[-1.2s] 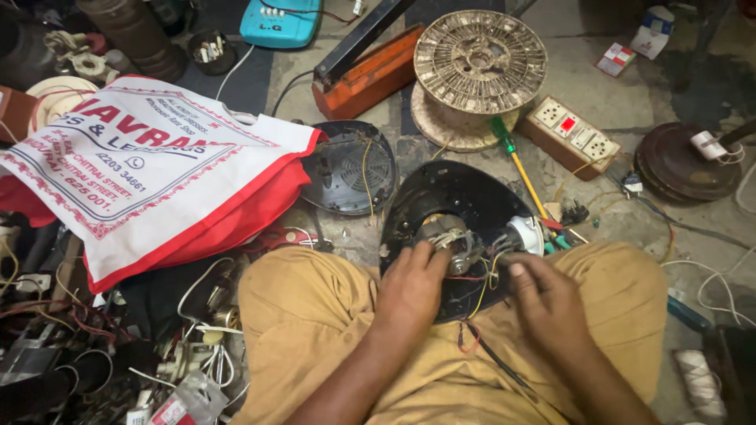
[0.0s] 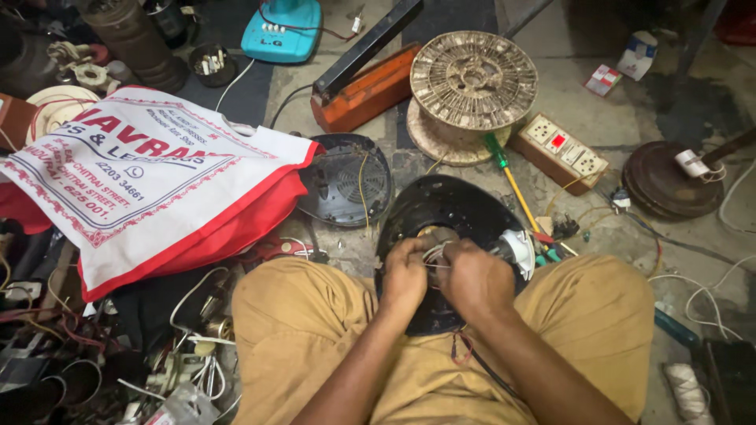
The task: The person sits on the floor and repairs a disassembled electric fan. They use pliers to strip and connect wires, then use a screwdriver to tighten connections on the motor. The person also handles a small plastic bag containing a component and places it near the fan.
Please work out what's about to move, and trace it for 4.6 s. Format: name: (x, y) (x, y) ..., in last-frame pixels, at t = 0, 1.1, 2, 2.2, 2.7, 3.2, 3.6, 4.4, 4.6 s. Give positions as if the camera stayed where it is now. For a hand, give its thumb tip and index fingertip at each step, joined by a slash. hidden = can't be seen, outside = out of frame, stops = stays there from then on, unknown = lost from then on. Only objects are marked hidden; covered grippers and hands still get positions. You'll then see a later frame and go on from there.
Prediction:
thin metal needle with thread: hidden hidden hidden (498, 256) (504, 250) (509, 248) (510, 249) (468, 263) (471, 259)
left hand: (415, 253)/(423, 244) (418, 252)/(418, 240) (428, 260)/(427, 253) (432, 259)/(430, 242) (440, 260)/(433, 246) (439, 259)/(437, 244) (447, 265)/(443, 241) (436, 247)/(443, 255) (441, 245)/(448, 250)
right hand: (443, 264)/(451, 260) (572, 265)/(587, 258) (506, 264)/(491, 253) (501, 270)/(488, 257) (509, 272)/(501, 264) (515, 266)/(513, 261) (517, 269)/(518, 264) (506, 281)/(500, 265) (493, 292)/(497, 269)

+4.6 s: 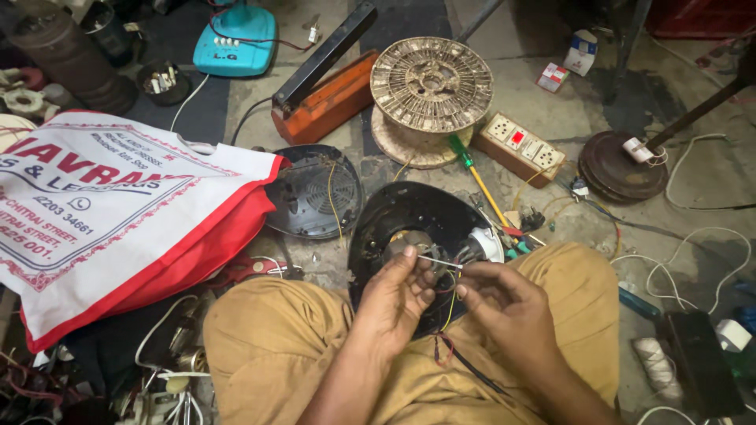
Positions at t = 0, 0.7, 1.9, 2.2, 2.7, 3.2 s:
thin metal needle with thread: (439, 261) (451, 260) (427, 272) (414, 263) (388, 237) (391, 235)
left hand: (408, 250)/(417, 254) (421, 258)/(426, 266) (409, 285)/(407, 272) (401, 275)/(406, 272) (398, 303)/(386, 277) (398, 304)/(388, 278)
right hand: (463, 292)/(465, 269) (469, 262)/(471, 259) (449, 271)/(450, 261) (424, 266)/(425, 258) (409, 228)/(397, 218) (406, 226)/(391, 212)

